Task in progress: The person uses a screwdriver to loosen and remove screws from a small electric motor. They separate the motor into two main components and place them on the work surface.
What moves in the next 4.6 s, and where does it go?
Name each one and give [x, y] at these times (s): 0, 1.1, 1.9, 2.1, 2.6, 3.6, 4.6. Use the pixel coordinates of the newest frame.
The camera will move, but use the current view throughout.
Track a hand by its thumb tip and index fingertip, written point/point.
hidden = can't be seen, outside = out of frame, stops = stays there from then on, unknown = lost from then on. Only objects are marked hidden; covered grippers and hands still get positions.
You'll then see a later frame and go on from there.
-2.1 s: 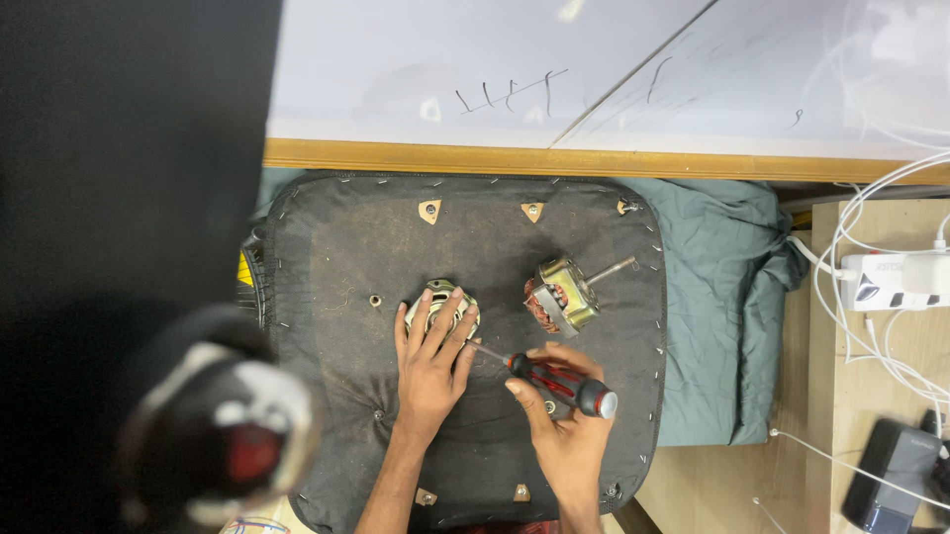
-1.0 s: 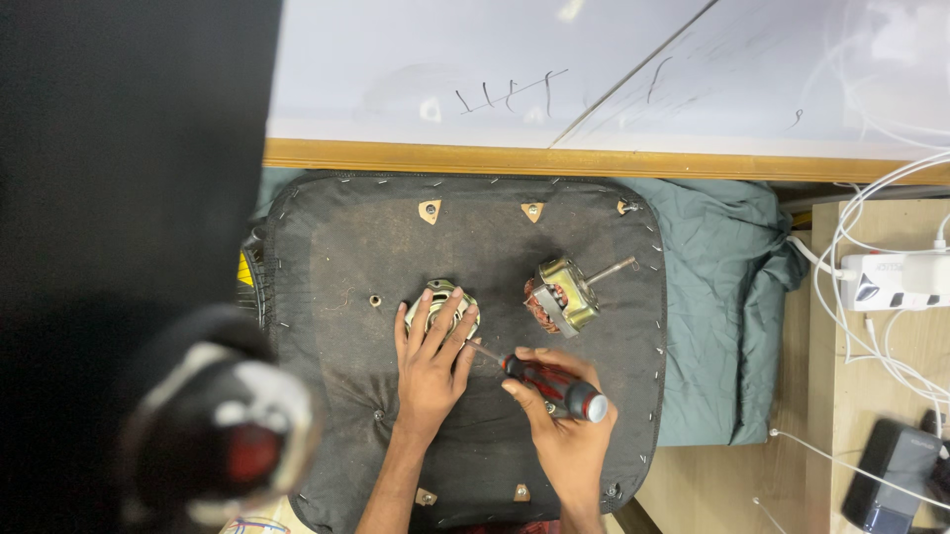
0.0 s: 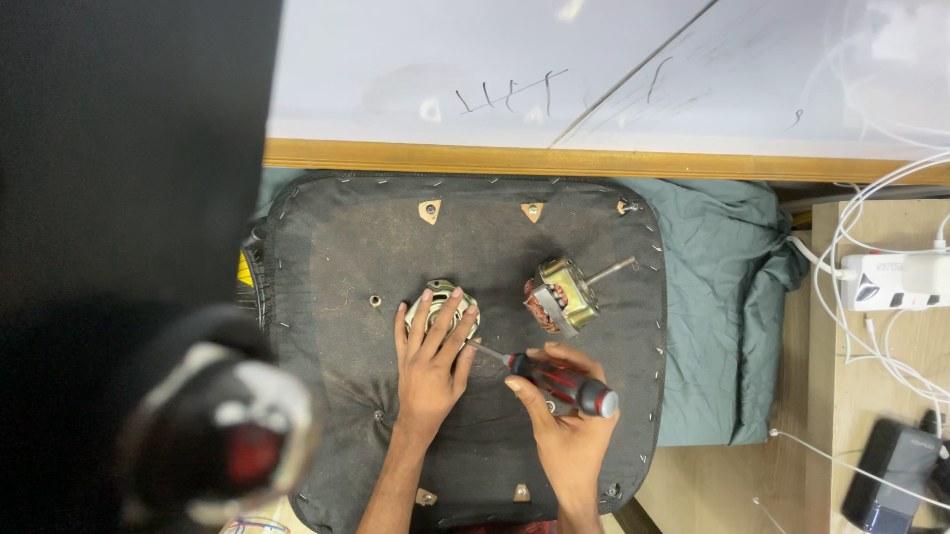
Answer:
right hand: [514, 381]/[552, 344] [520, 386]/[546, 352] [519, 384]/[554, 346] [521, 381]/[551, 347] [519, 387]/[554, 346] [531, 382]/[560, 350] [531, 370]/[566, 337]

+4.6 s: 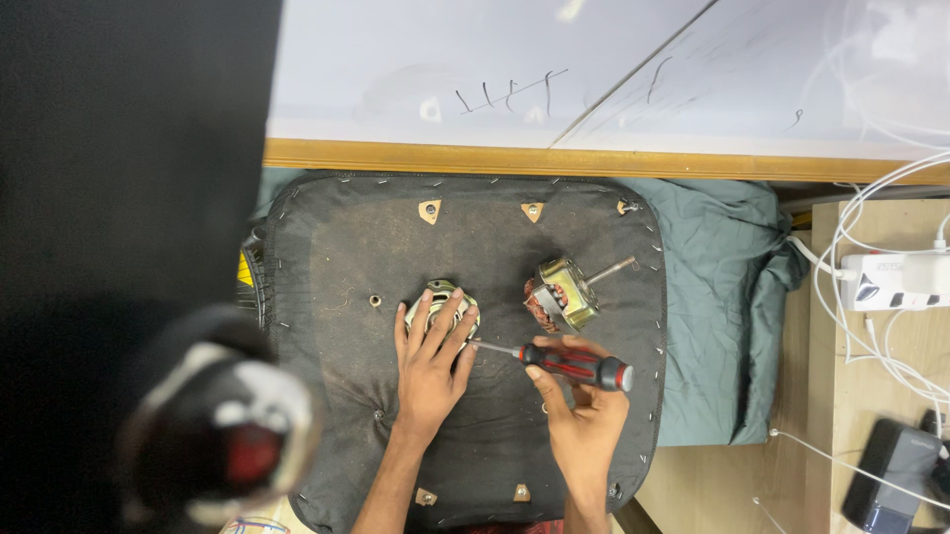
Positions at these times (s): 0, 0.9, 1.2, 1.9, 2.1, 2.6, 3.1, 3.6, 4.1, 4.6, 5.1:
red and black screwdriver: [555, 360] [561, 346] [561, 345] [557, 342] [557, 342] [557, 342] [548, 337] [554, 360] [550, 382] [536, 381] [521, 378]
left hand: [476, 344]/[475, 309] [476, 344]/[479, 327] [473, 345]/[479, 340] [470, 346]/[478, 341] [470, 345]/[478, 341] [473, 347]/[480, 341] [471, 349]/[478, 344] [478, 353]/[468, 327] [478, 344]/[453, 301] stops
right hand: [532, 370]/[566, 336] [566, 359]/[576, 327] [600, 358]/[599, 352] [647, 503]/[663, 487] [643, 492]/[666, 478] [562, 392]/[599, 348] [549, 358]/[582, 333] [580, 365]/[574, 352] [543, 393]/[561, 375] [515, 394]/[538, 362] [496, 384]/[523, 352]

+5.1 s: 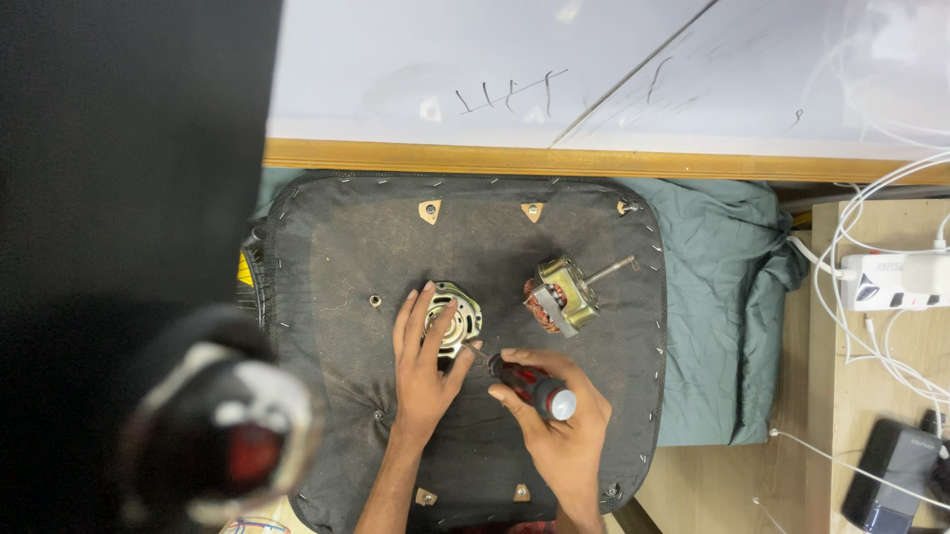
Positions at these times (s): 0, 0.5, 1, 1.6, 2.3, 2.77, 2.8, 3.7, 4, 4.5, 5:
red and black screwdriver: [521, 378] [540, 372] [536, 374] [537, 369] [533, 375] [530, 380] [533, 378] [529, 376] [528, 379] [538, 373] [535, 367]
right hand: [496, 385]/[523, 352] [509, 386]/[540, 348] [515, 390]/[536, 352] [514, 388]/[540, 347] [509, 390]/[534, 350] [508, 391]/[536, 357] [507, 392]/[537, 355] [510, 386]/[534, 353] [505, 387]/[532, 353] [515, 388]/[538, 350] [515, 379]/[541, 347]

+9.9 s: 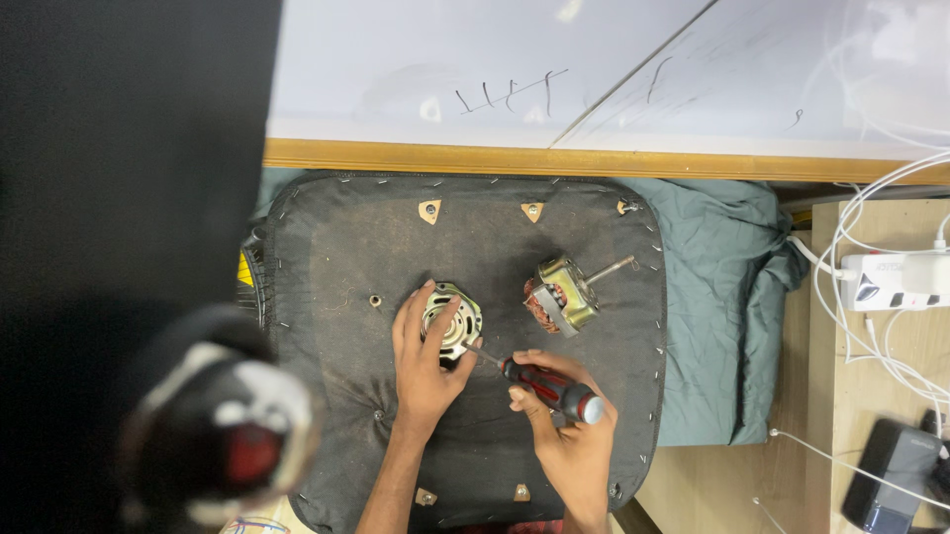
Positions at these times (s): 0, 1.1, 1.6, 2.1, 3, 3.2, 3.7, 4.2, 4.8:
left hand: [476, 342]/[458, 301] [476, 344]/[457, 301] [477, 343]/[458, 302] [477, 343]/[458, 301] [476, 343]/[459, 301] [476, 343]/[459, 302] [475, 344]/[458, 302] [476, 343]/[458, 301] [469, 337]/[431, 298]

